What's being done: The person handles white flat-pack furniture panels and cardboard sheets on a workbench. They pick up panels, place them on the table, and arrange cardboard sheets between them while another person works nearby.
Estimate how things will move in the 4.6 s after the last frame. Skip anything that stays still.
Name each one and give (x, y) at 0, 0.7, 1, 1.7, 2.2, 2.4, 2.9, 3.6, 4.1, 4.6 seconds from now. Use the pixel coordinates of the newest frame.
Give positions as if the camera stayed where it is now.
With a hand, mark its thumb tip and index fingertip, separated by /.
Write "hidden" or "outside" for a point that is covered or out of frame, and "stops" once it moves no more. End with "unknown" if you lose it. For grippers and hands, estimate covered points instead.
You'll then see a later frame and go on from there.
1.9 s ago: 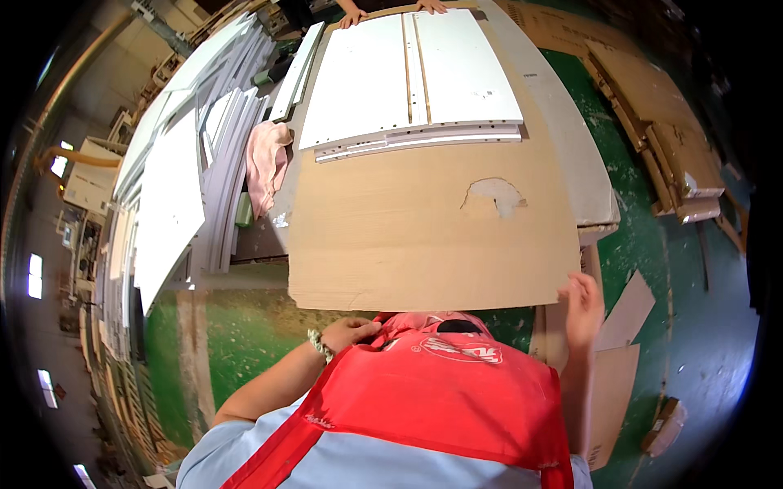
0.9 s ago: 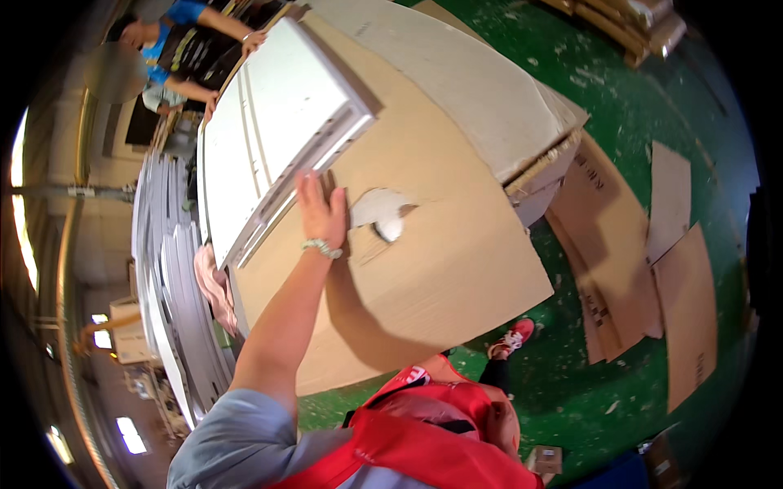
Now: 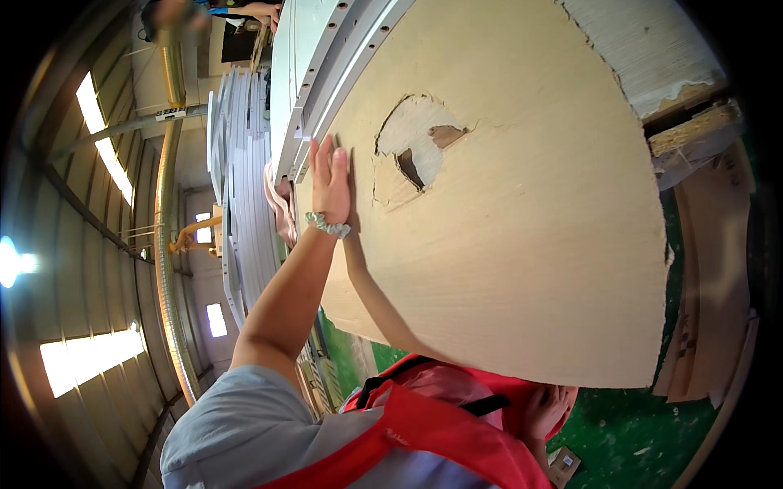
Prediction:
white grooved furniture panel: (305, 27) (305, 27) (305, 27) (305, 27) (305, 27) outside outside outside outside outside
left hand: (341, 153)/(330, 138) (302, 177)/(302, 171) (301, 159)/(292, 135) (308, 167)/(295, 137) (336, 163)/(327, 133) (345, 162)/(335, 131) (349, 163)/(338, 129) (345, 157)/(336, 129) (342, 155)/(330, 126) (341, 153)/(327, 126)
right hand: (546, 389)/(554, 378) (532, 390)/(542, 385) (534, 393)/(541, 391) (545, 393)/(546, 396) (394, 129)/(407, 107) (353, 21)/(388, 37) unknown

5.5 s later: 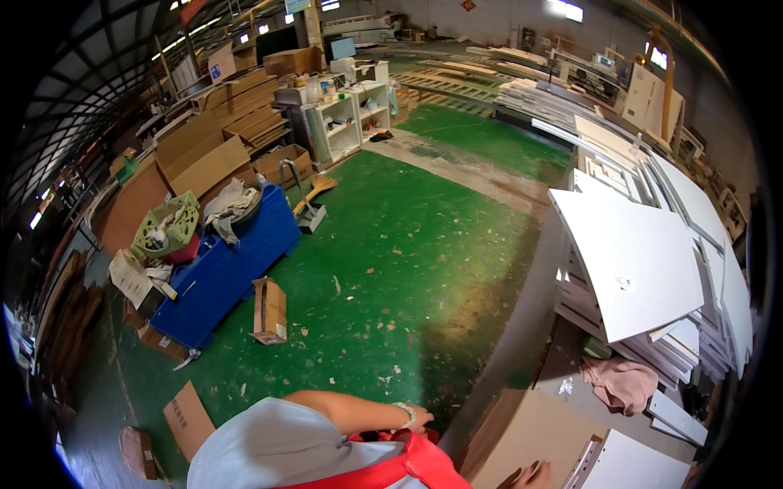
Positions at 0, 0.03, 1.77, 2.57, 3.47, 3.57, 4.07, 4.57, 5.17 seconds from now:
large cardboard sheet with torn hole: (532, 440) (532, 440) outside outside outside outside outside stops
smaller printed cardboard sheet: (190, 419) (190, 419) (190, 419) (190, 419) (190, 419) (190, 419) (190, 419) (190, 419) (205, 484)
left hand: (422, 432)/(432, 420) (415, 431)/(424, 419) (617, 444)/(640, 410) (627, 430)/(626, 425) outside outside outside outside outside
right hand: (528, 473)/(542, 465) (523, 472)/(538, 464) outside unknown

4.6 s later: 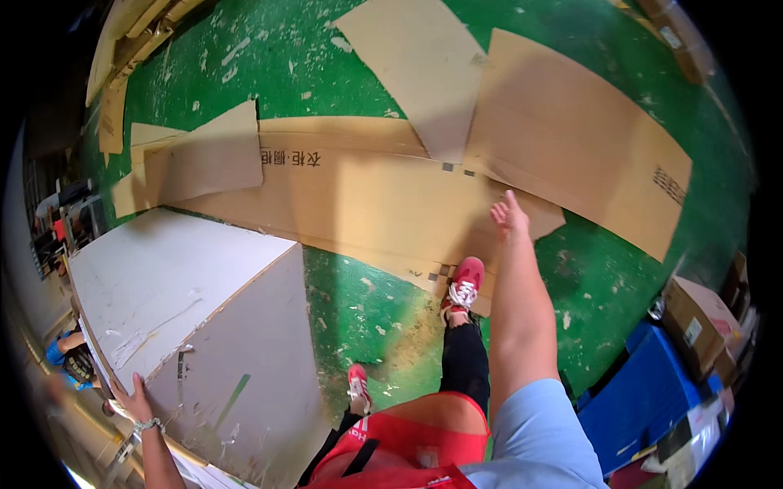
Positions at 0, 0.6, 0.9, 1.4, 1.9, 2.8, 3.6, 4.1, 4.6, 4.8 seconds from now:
large cardboard sheet with torn hole: (153, 405) (153, 405) (153, 405) (153, 405) (153, 405) (173, 375) (170, 384) (174, 374) (177, 379) (170, 381)
smaller printed cardboard sheet: (577, 137) (581, 115) (406, 44) (64, 428) (97, 427) (121, 366) (129, 385) (120, 363) (116, 366) (116, 376)
left hand: (134, 376)/(110, 378) (138, 385)/(116, 383) (150, 363)/(122, 370) outside (163, 462)/(162, 457) (166, 405)/(169, 406) (166, 418)/(178, 415) (173, 409)/(179, 406) (171, 412)/(182, 413) (165, 421)/(175, 419)
right hand: (507, 188)/(502, 198) (573, 173)/(562, 162) (442, 260)/(396, 206) (151, 476)/(134, 460) (130, 455)/(134, 452) (99, 371)/(98, 358) (95, 342)/(95, 326) (134, 384)/(118, 374) (99, 341)/(89, 325) (92, 336)/(85, 322)

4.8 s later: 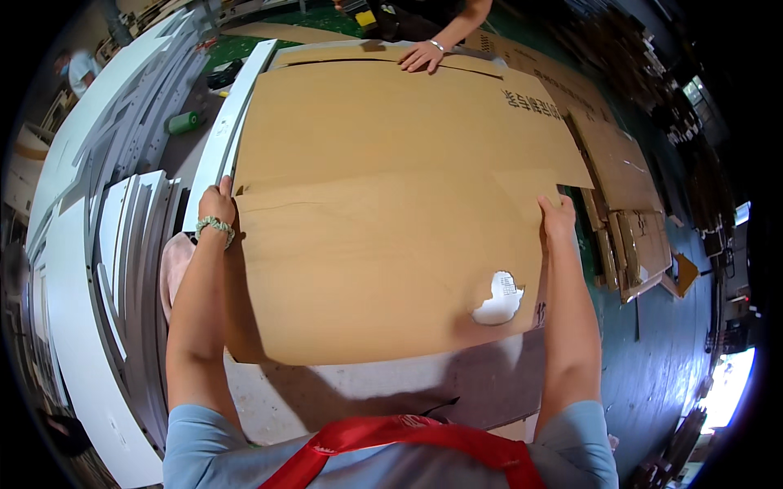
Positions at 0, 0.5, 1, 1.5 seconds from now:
large cardboard sheet with torn hole: (389, 267) (385, 259) (376, 252) (381, 251)
left hand: (228, 174)/(224, 193) (403, 275)/(405, 229) unknown
right hand: (540, 200)/(552, 196) (533, 201)/(537, 206) (545, 174)/(539, 175) (546, 187)/(542, 188)

